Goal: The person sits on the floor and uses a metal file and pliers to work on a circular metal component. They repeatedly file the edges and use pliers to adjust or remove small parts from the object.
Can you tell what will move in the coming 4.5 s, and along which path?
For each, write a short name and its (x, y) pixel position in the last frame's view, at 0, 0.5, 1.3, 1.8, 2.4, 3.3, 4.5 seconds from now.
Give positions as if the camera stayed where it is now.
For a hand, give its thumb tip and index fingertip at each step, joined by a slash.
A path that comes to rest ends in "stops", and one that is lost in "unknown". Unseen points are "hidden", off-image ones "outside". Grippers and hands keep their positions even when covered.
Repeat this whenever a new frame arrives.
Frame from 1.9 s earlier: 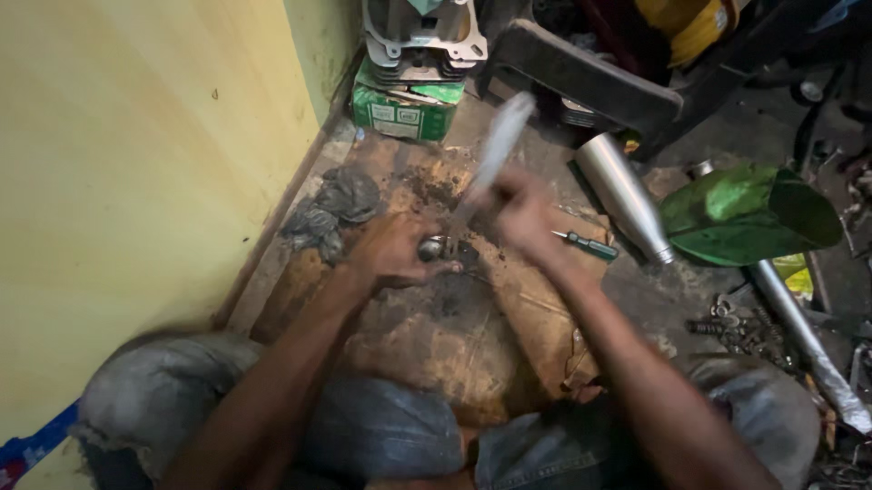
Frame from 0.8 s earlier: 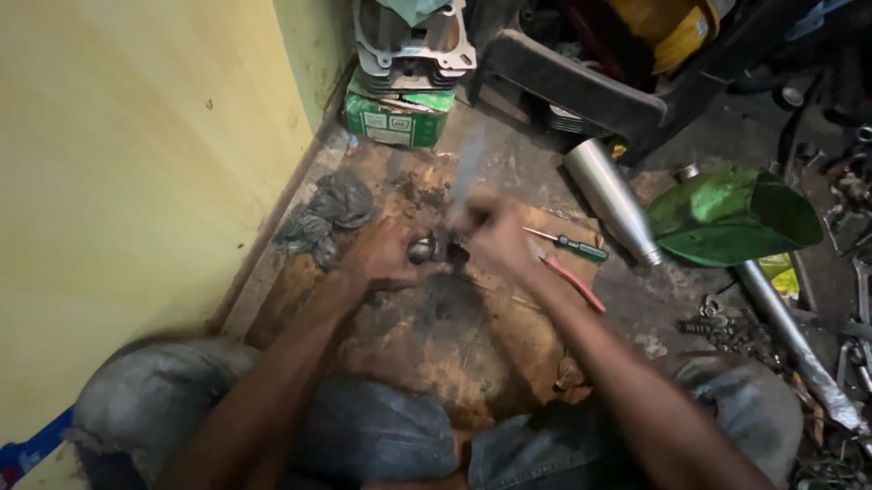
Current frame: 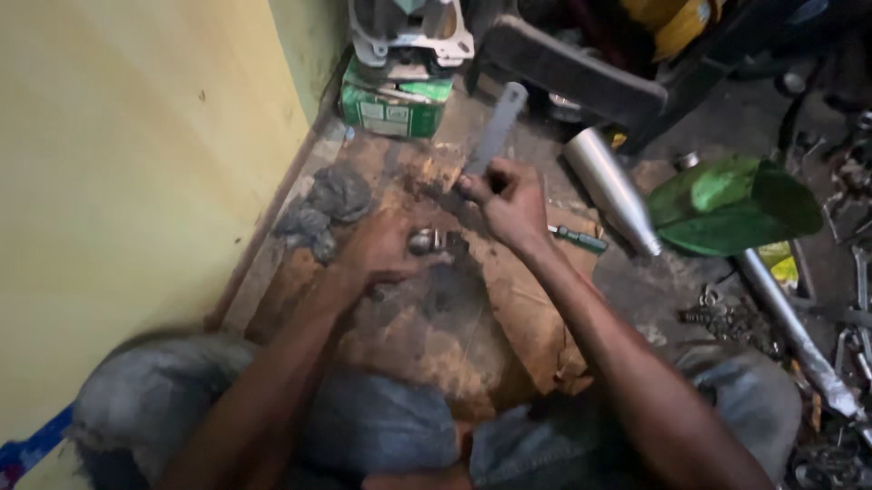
flat metal file blade with a hole: (490, 142) (503, 143) (501, 153) (467, 184) (487, 161) (495, 190) (503, 177)
left hand: (444, 262)/(443, 223) (447, 262)/(450, 232) (450, 263)/(457, 229) (447, 259)/(447, 221) (451, 259)/(446, 230) (444, 254)/(434, 228) (450, 244)/(434, 229)
right hand: (465, 180)/(482, 194) (479, 181)/(477, 183) (475, 186)/(492, 198) (468, 219)/(469, 221) (462, 199)/(476, 204) (458, 204)/(467, 225) (468, 201)/(472, 205)

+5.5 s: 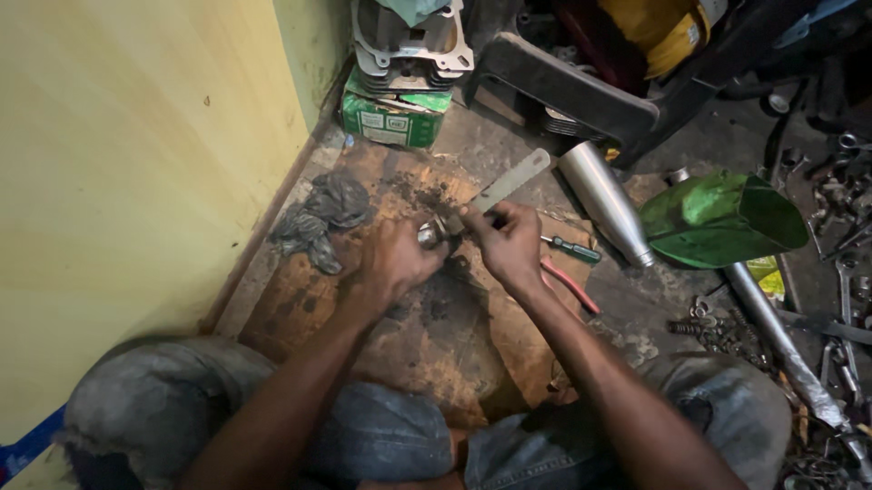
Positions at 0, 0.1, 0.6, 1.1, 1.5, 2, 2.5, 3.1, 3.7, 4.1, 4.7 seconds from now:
flat metal file blade with a hole: (499, 189) (497, 191) (460, 217) (499, 182) (487, 186) (474, 177) (493, 173) (472, 184) (453, 210) (454, 212) (476, 214)
round metal engine cover: (433, 238) (433, 238) (431, 238) (424, 229) (425, 228) (430, 231) (417, 232) (414, 286) (414, 298) stops
left hand: (447, 244)/(431, 224) (448, 241)/(434, 224) (432, 242)/(423, 227) (446, 230)/(414, 222) (440, 233)/(417, 221) (439, 241)/(420, 221) (437, 235)/(421, 219) (410, 235)/(395, 242) (423, 233)/(410, 240) (422, 234)/(399, 253) (420, 237)/(401, 255)
right hand: (464, 209)/(473, 231) (464, 213)/(469, 227) (441, 229)/(447, 228) (467, 201)/(480, 221) (456, 209)/(459, 213) (453, 206)/(462, 204) (467, 201)/(464, 197) (447, 214)/(449, 214) (443, 235)/(462, 237) (439, 236)/(447, 234) (450, 234)/(455, 233)

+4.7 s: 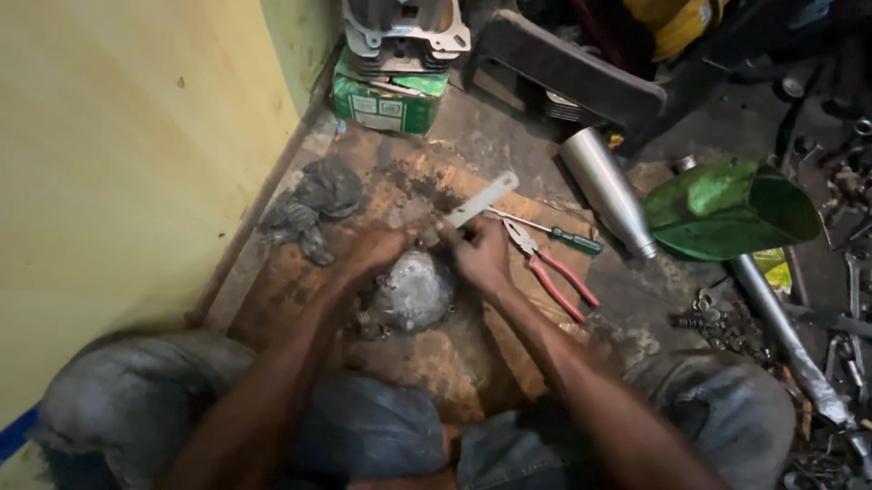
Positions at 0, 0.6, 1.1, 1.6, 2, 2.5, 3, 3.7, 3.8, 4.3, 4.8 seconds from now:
flat metal file blade with a hole: (471, 208) (457, 205) (470, 197) (481, 190) (481, 197) (468, 191) (486, 184) (493, 192) (491, 193) (468, 191) (453, 191)
left hand: (414, 232)/(396, 250) (418, 228)/(401, 238) (420, 231)/(398, 241) (418, 231)/(400, 244) (417, 232)/(398, 256) (424, 236)/(424, 234) (425, 231)/(427, 232) (419, 228)/(412, 244) (423, 229)/(415, 238) (420, 226)/(412, 234) (414, 221)/(407, 232)
right hand: (445, 229)/(451, 227) (434, 240)/(440, 233) (444, 230)/(450, 223) (449, 225)/(449, 225) (454, 224)/(456, 225) (448, 223)/(460, 225) (451, 219)/(457, 222) (460, 215)/(471, 232) (459, 218)/(469, 234) (446, 231)/(464, 234) (438, 224)/(442, 217)

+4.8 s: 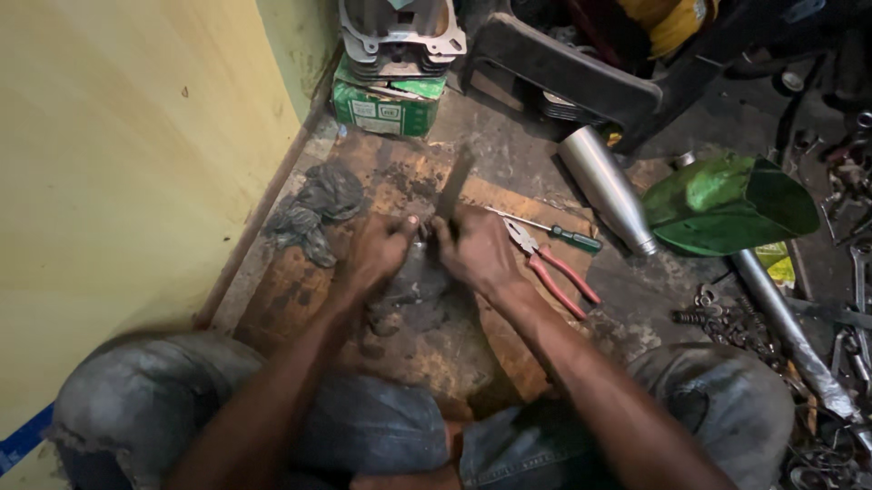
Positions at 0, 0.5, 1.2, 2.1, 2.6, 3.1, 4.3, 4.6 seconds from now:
flat metal file blade with a hole: (451, 191) (478, 198) (492, 192) (474, 208) (462, 228) (471, 203) (481, 177) (479, 182)
round metal engine cover: (414, 272) (416, 257) (408, 255) (406, 257) (403, 256) (407, 255) (419, 256) (417, 257)
left hand: (413, 221)/(407, 232) (407, 212)/(401, 217) (398, 214)/(386, 224) (396, 213)/(393, 218) (394, 211)/(402, 222) (400, 213)/(402, 212) (406, 215)/(406, 215) (413, 213)/(410, 215)
right hand: (437, 224)/(441, 217) (444, 207)/(443, 227) (445, 204)/(444, 213) (434, 216)/(432, 234) (435, 217)/(431, 234) (432, 219)/(437, 221) (456, 206)/(464, 209) (449, 214)/(461, 219)

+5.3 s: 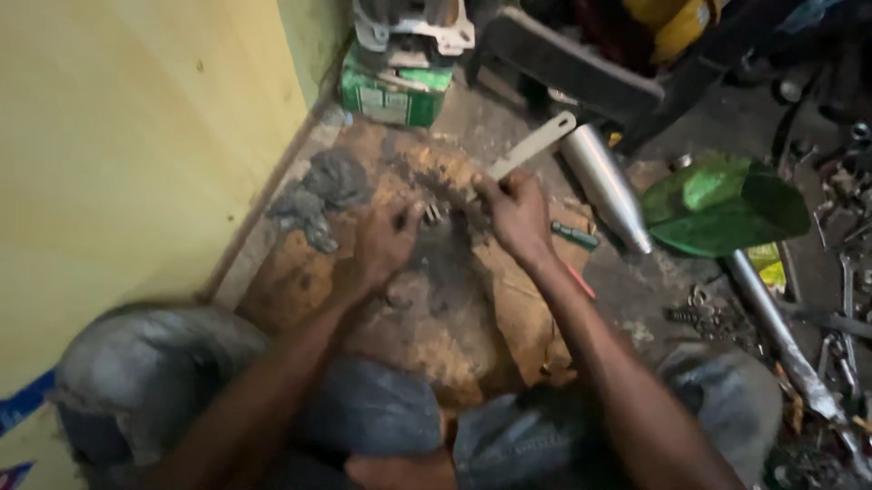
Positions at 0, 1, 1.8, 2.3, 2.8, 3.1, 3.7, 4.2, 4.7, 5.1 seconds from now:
flat metal file blade with a hole: (519, 155) (496, 155) (519, 165) (499, 173) (513, 186) (513, 191) (504, 197) (509, 201) (505, 196) (509, 207)
left hand: (419, 205)/(418, 195) (422, 206)/(418, 196) (409, 196)/(411, 204) (406, 200)/(403, 207) (408, 198)/(405, 197) (410, 194)/(407, 198) (409, 197)/(408, 197) (408, 199)/(407, 201) (410, 203)/(408, 209) (397, 198)/(393, 201)
right hand: (482, 183)/(483, 199) (463, 186)/(481, 206) (487, 190)/(509, 206) (464, 199)/(472, 206) (472, 199)/(471, 216) (472, 200)/(480, 225) (469, 205)/(463, 226) (471, 204)/(469, 223) (471, 204)/(464, 219) (472, 214)/(467, 225)

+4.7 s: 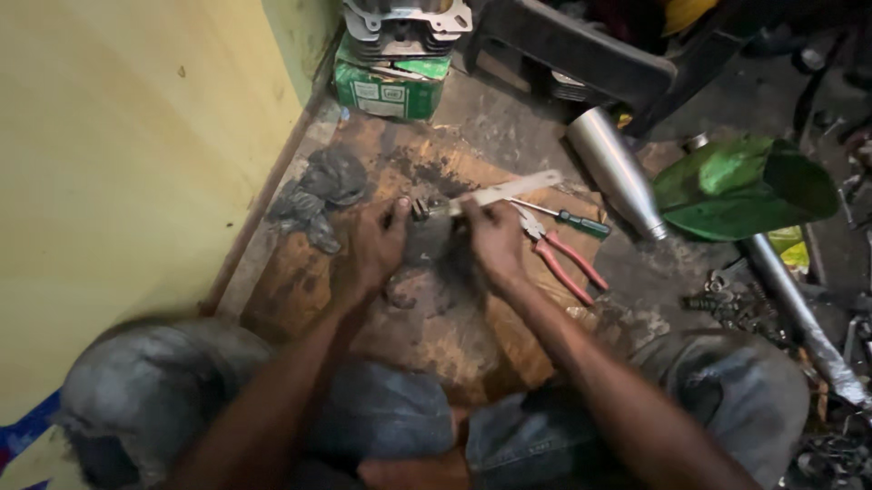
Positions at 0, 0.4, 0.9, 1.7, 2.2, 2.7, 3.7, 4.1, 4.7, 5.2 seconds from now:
flat metal file blade with a hole: (503, 192) (507, 203) (521, 186) (496, 180) (490, 187) (471, 207) (502, 187) (485, 192) (487, 166) (450, 163)
round metal engine cover: (425, 237) (416, 234) (411, 237) (414, 237) (414, 234) (395, 231) (404, 241) (396, 248) (421, 247) (429, 242)
left hand: (403, 205)/(402, 210) (391, 199)/(388, 201) (369, 201)/(370, 216) (368, 207)/(372, 220) (370, 209)/(376, 219) (362, 208)/(371, 216) (353, 211)/(362, 213) (358, 221)/(365, 170) (435, 293)/(430, 200) (436, 276)/(434, 226)
right hand: (468, 202)/(461, 217) (469, 212)/(464, 224) (473, 202)/(472, 217) (454, 198)/(463, 209) (452, 204)/(457, 215) (434, 235)/(453, 248) (459, 215)/(457, 216) (438, 221)/(437, 220) (457, 207)/(453, 207) (436, 206)/(434, 193)

